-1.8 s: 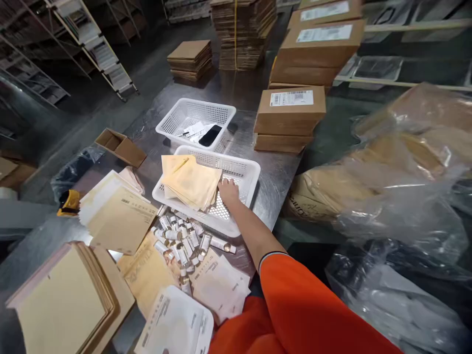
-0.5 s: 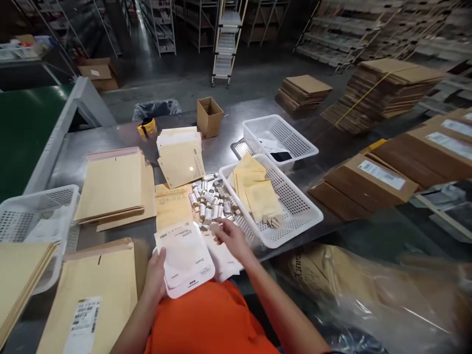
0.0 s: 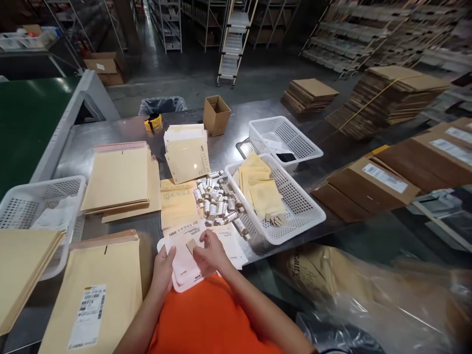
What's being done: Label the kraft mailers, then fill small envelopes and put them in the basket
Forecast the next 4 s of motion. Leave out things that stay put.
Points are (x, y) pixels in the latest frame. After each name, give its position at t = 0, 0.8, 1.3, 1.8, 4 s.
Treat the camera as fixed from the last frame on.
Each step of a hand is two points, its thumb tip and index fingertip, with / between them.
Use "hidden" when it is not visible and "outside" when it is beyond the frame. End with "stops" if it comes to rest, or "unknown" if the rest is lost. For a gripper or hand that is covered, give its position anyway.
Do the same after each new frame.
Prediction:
white face mask sachet: (185, 259) (213, 233) (229, 250) (230, 248) hidden
small yellow envelope: (179, 204) (179, 204) (179, 204) (179, 204) (177, 231)
left hand: (177, 244)/(177, 240) (205, 252)/(209, 250) (174, 224)/(178, 224) (174, 217)/(174, 221) (193, 252)/(198, 249)
right hand: (198, 248)/(200, 243) (216, 248)/(222, 238) (233, 261)/(240, 255) (233, 260)/(242, 253) unknown

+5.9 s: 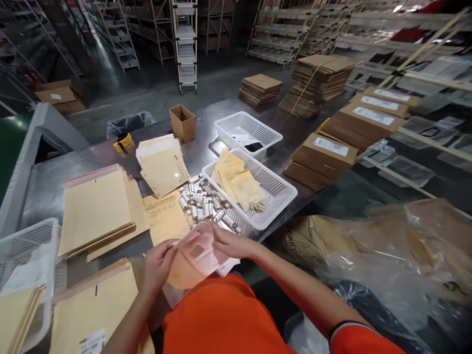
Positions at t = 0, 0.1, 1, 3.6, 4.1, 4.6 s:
white face mask sachet: (201, 251) (194, 272) hidden hidden hidden hidden
small yellow envelope: (188, 264) (176, 271) (186, 265) (220, 166) (231, 175) (237, 174)
left hand: (176, 246)/(182, 246) (188, 251)/(194, 253) (171, 257)/(180, 254) (220, 170)/(215, 168) (230, 180)/(224, 175) (236, 178)/(232, 175)
right hand: (209, 247)/(198, 225) (210, 264)/(193, 249) (192, 252)/(189, 249) (254, 209)/(254, 199) (258, 207)/(252, 201) (258, 196)/(255, 197)

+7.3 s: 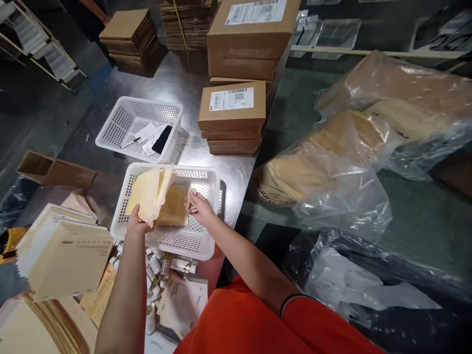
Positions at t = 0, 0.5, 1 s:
stack of filled yellow envelopes: hidden (153, 195) (126, 186)
bunch of small tan cards: (191, 200) (179, 216) (189, 208)
right hand: (186, 192)/(187, 196) (171, 204)/(176, 207) (187, 197)/(189, 200)

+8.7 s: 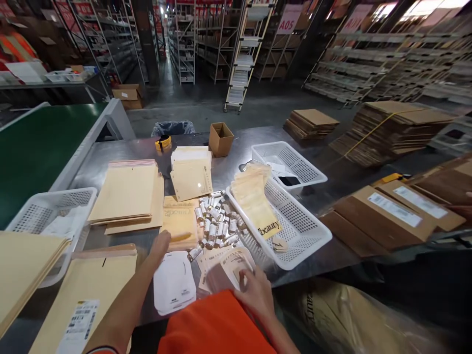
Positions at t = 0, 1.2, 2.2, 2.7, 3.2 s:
white face mask sachet: (229, 271) (184, 287) hidden hidden hidden
small yellow envelope: (179, 221) (159, 280) (171, 261) (180, 269) (189, 274)
left hand: (167, 237)/(169, 240) (173, 272)/(177, 267) unknown
right hand: (238, 286)/(241, 279) (198, 284)/(195, 281) (199, 286)/(189, 250) (205, 284)/(189, 254) (213, 268)/(211, 273)

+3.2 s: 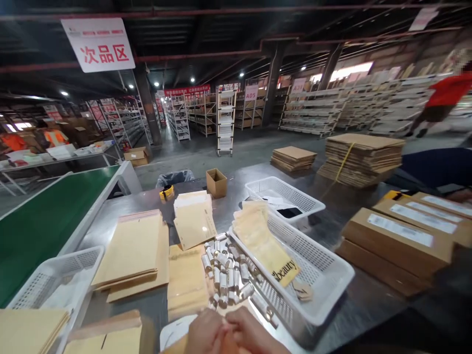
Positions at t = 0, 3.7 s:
small yellow envelope: (199, 344) (231, 242)
left hand: (222, 325)/(226, 334) (181, 322)/(180, 326)
right hand: (226, 333)/(225, 340) (267, 284)/(264, 283)

